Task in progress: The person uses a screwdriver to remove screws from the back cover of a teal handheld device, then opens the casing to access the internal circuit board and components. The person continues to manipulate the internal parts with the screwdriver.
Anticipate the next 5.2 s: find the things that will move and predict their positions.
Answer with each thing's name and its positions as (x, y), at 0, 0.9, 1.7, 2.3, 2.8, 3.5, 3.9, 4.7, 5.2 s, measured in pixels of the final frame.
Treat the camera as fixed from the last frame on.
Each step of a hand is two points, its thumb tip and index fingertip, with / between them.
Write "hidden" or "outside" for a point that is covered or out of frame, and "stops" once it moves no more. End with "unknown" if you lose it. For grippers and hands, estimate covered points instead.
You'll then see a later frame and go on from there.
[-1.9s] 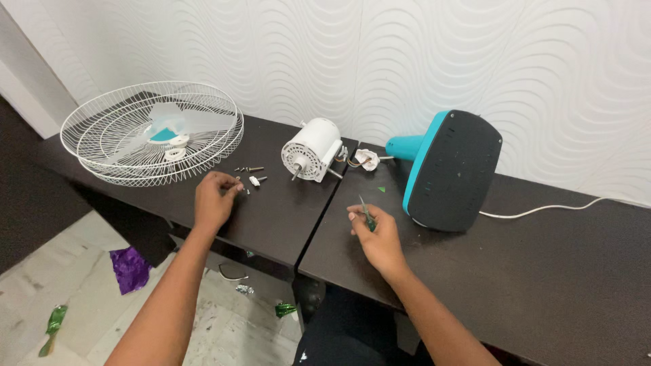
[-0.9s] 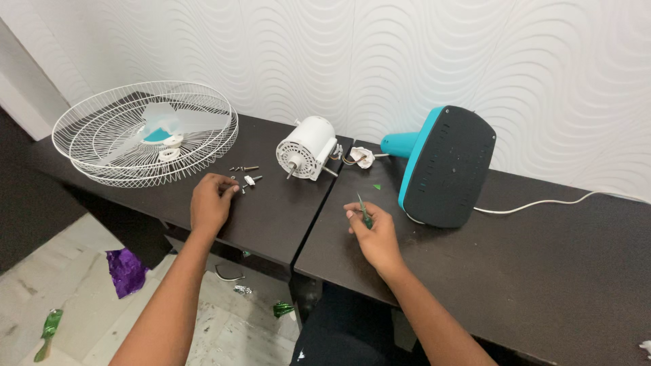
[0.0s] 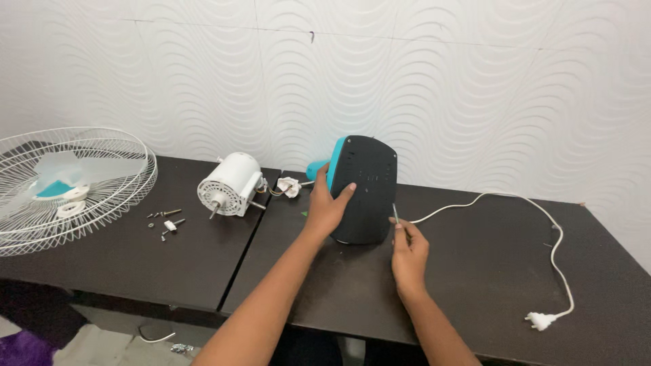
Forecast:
teal fan base with black bottom cover: (360, 189) (374, 213) (371, 226) (368, 225) (366, 226) stops
small green-handled screwdriver: (397, 220) (384, 224) (362, 211) (354, 207) (355, 208) (349, 209) (346, 206) (341, 205) (347, 208)
small silver screw: (349, 140) (349, 140) (349, 140) (349, 140) (334, 198) stops
left hand: (355, 184)/(330, 161) (358, 223)/(324, 182) (353, 233)/(323, 189) (351, 231)/(321, 190) (350, 233)/(320, 191) stops
right hand: (399, 225)/(391, 219) (382, 227)/(378, 208) (357, 215)/(354, 203) (356, 217)/(348, 203) (354, 217)/(349, 203) (353, 218)/(349, 204) (349, 219)/(370, 218) (344, 206)/(363, 211) (376, 214)/(367, 207)

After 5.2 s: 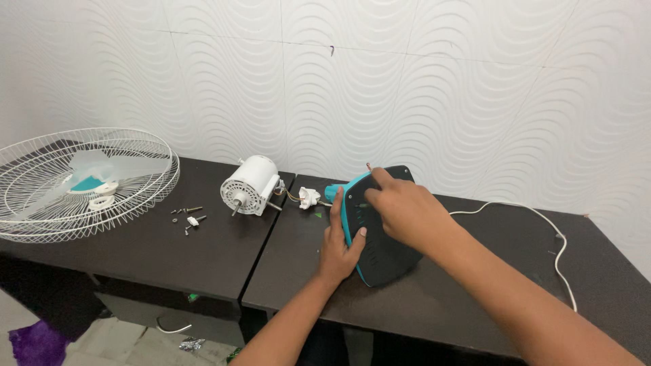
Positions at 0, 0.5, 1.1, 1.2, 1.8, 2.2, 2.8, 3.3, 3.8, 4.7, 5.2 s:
right hand: (390, 209)/(382, 203) (376, 208)/(383, 215) (370, 206)/(377, 210) (370, 207)/(376, 210) (360, 214)/(368, 210) (379, 213)/(359, 197) (383, 215)/(363, 198) (377, 212)/(364, 196) (375, 211)/(367, 200) (365, 208)/(381, 213) (364, 210)/(382, 214)

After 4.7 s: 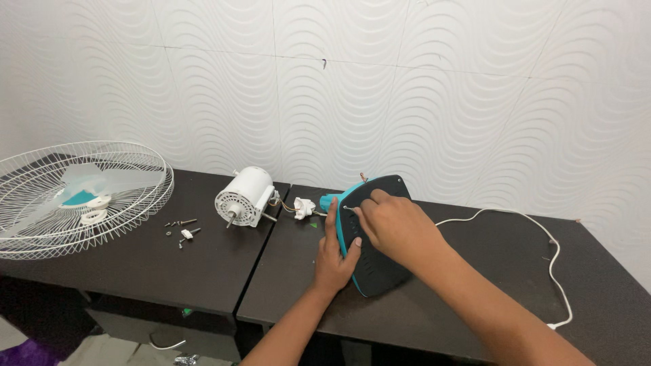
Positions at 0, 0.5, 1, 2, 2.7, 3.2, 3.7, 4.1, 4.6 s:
teal fan base with black bottom cover: (374, 235) (375, 234) (375, 234) (376, 234) (376, 234) (378, 235) (382, 223) stops
small green-handled screwdriver: (355, 209) (356, 209) (356, 208) (357, 210) (364, 214) (360, 215) (380, 211) (367, 220) (324, 238)
small silver screw: (344, 207) (344, 206) (346, 206) (346, 207) (347, 206) (348, 210) (340, 220) (335, 227) (291, 242)
left hand: (357, 239)/(332, 198) (356, 238)/(331, 198) (358, 238)/(332, 198) (358, 238)/(333, 198) (358, 238)/(333, 198) (360, 238)/(334, 198) (366, 233)/(352, 200) (336, 232)/(333, 220) (289, 242)/(288, 237)
right hand: (360, 214)/(375, 218) (358, 216)/(376, 220) (371, 216)/(370, 213) (369, 217)/(370, 213) (350, 218)/(356, 202) (353, 214)/(352, 206) (361, 211)/(365, 206) (338, 224)/(336, 227) (301, 243)/(301, 254)

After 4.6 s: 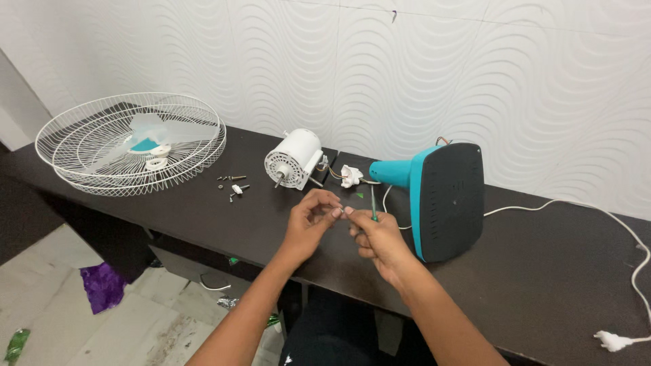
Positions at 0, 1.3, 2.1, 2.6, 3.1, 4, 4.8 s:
teal fan base with black bottom cover: (440, 200) (440, 200) (434, 204) (411, 218) (409, 218) stops
small green-handled screwdriver: (374, 210) (365, 235) (509, 211) (478, 186) (479, 182) (466, 174) (458, 167)
small silver screw: (343, 209) (229, 198) stops
small silver screw: (477, 147) (477, 147) (477, 147) (477, 147) (468, 156) (467, 160) (459, 155)
left hand: (338, 211)/(337, 206) (226, 181)/(223, 177) (420, 192)/(399, 165) (379, 209)/(367, 183) stops
right hand: (350, 213)/(349, 224) (348, 235)/(347, 239) (511, 217)/(509, 201) (469, 182)/(468, 175) (469, 180)/(468, 172) (461, 172)/(467, 186) (473, 177)/(464, 166)

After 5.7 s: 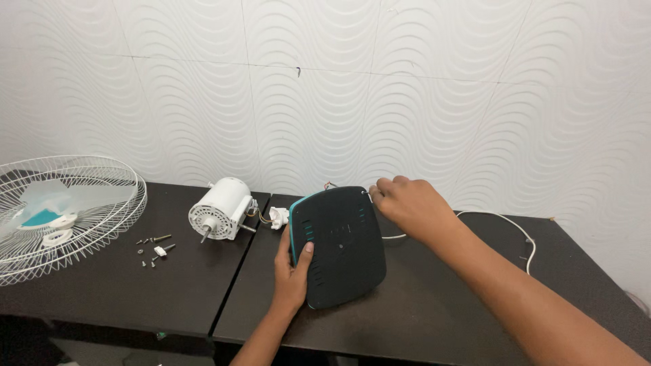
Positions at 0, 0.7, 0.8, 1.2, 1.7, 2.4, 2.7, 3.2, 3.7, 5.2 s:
right hand: (392, 202)/(377, 186) (381, 201)/(372, 190) (372, 201)/(380, 195) (390, 197)/(376, 190) (386, 199)/(377, 194) (378, 199)/(377, 194) (371, 197)/(384, 202) (369, 199)/(380, 197) (373, 200)/(383, 198) (380, 202)/(387, 198)

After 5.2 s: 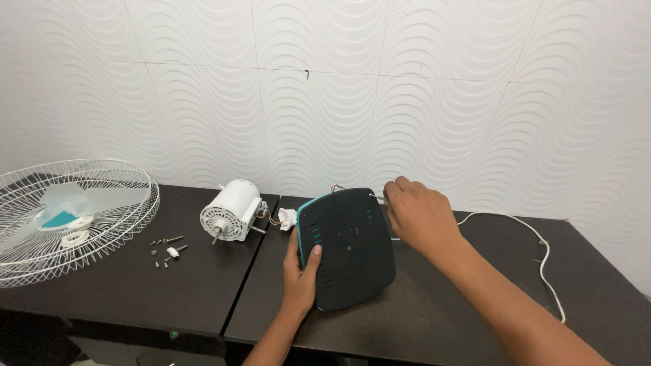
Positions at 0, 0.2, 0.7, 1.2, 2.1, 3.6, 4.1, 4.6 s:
teal fan base with black bottom cover: (346, 249) (345, 249) (345, 249) (345, 248) (375, 224) (369, 226) stops
small green-handled screwdriver: (384, 198) (383, 198) (389, 198) (379, 197) (387, 241) (307, 273) stops
small silver screw: (370, 194) (370, 194) (369, 194) (369, 197) (359, 237) (145, 246) stops
left hand: (319, 246)/(306, 221) (318, 246)/(307, 222) (318, 245)/(305, 219) (318, 246)/(307, 220) (367, 256)/(339, 211) (142, 250)/(138, 248) stops
right hand: (390, 204)/(396, 200) (391, 202)/(396, 200) (379, 206)/(393, 200) (369, 197)/(376, 195) (363, 236)/(359, 235) (288, 276)/(288, 280) stops

